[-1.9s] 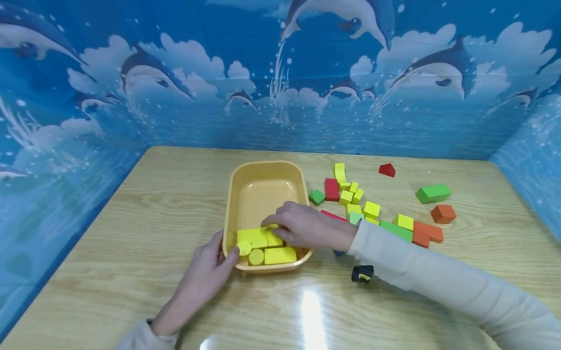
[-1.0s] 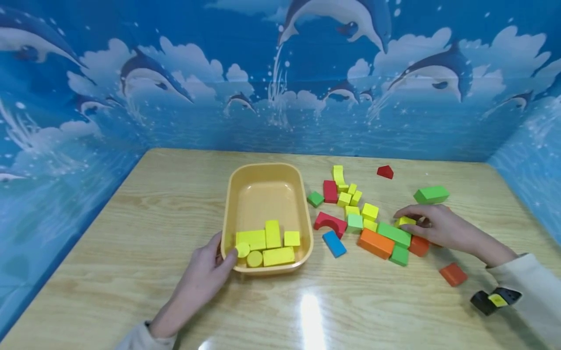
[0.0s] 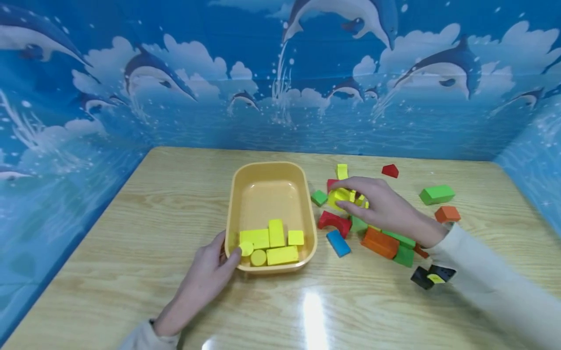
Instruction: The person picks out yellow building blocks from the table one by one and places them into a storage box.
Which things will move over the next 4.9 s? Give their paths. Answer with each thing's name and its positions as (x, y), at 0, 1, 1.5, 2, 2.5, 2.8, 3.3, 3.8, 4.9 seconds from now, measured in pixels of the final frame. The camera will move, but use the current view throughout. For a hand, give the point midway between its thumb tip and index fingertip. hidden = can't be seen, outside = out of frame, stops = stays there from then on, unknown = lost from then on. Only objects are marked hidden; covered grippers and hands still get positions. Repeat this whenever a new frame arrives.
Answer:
yellow cube block: (340, 197) (294, 227) stops
yellow arch block: (342, 172) (342, 172) (342, 172) (342, 172) (343, 176) (343, 176) (337, 162) (256, 205) (249, 214)
right hand: (333, 200) (284, 219) (285, 217) (302, 193) (339, 179) (341, 178) (332, 163) (259, 214) (248, 215)

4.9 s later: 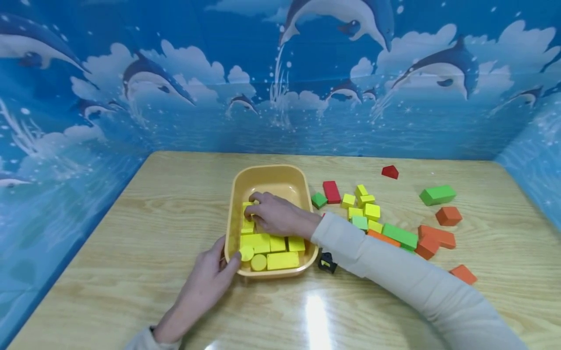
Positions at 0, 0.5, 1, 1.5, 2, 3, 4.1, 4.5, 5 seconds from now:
yellow cube block: (372, 211) (372, 211) (371, 211) (371, 210) (371, 206) (271, 207) (260, 224) stops
right hand: (248, 218) (250, 207) (334, 201) (366, 215) (365, 208) (266, 210) (257, 218) (316, 180) (352, 191)

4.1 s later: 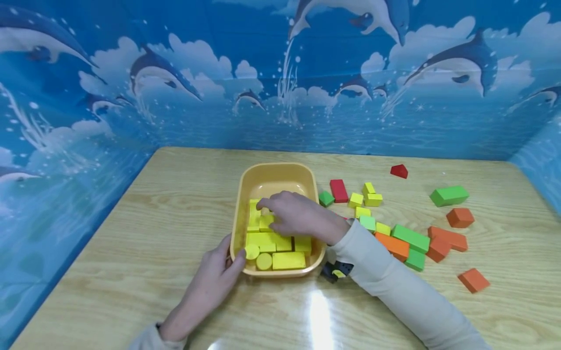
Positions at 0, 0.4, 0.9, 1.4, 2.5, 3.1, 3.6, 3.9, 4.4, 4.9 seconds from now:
small narrow yellow block: (369, 188) (368, 187) (366, 187) (314, 196) (292, 226) stops
small narrow yellow block: (373, 199) (373, 199) (373, 199) (373, 199) (373, 199) (373, 199) (373, 199) (367, 195) (357, 190) (295, 236)
right hand: (263, 216) (323, 178) (360, 191) (309, 196) (283, 222) (294, 221) (304, 238) (332, 196) (347, 200) (290, 241)

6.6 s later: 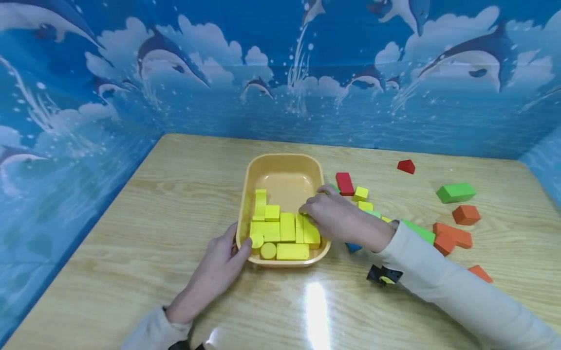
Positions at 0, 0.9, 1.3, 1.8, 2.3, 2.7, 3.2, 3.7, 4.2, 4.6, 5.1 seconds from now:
yellow cube block: (360, 194) (360, 194) (366, 196) (341, 176) (286, 201) (285, 207) stops
yellow cube block: (366, 206) (366, 206) (366, 206) (366, 206) (366, 206) (366, 206) (366, 206) (366, 206) (367, 207) (368, 208) (382, 219)
right hand: (305, 217) (365, 196) (366, 197) (341, 179) (281, 203) (281, 202) (280, 201) (281, 200) (317, 180) (366, 209) (382, 226)

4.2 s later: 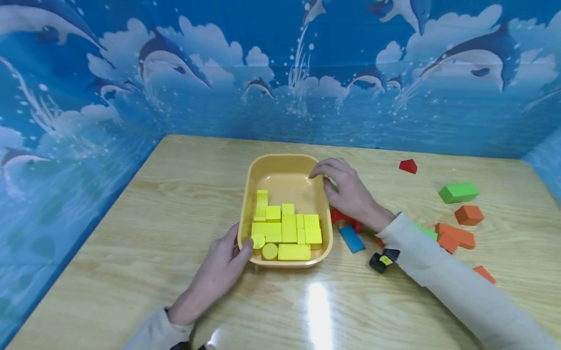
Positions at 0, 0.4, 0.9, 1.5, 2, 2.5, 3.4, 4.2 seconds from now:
yellow cube block: (368, 208) (369, 209) (384, 220) (377, 210) (372, 211) (347, 191) (306, 210) (306, 210)
small narrow yellow block: (393, 223) (393, 223) (393, 223) (393, 223) hidden hidden hidden (387, 212)
long orange block: (395, 241) (395, 241) (393, 246) (376, 253) stops
long green block: (419, 234) (419, 234) (427, 243) stops
right hand: (318, 181) (368, 210) (384, 226) (372, 216) (368, 215) (343, 195) (305, 200) (379, 215)

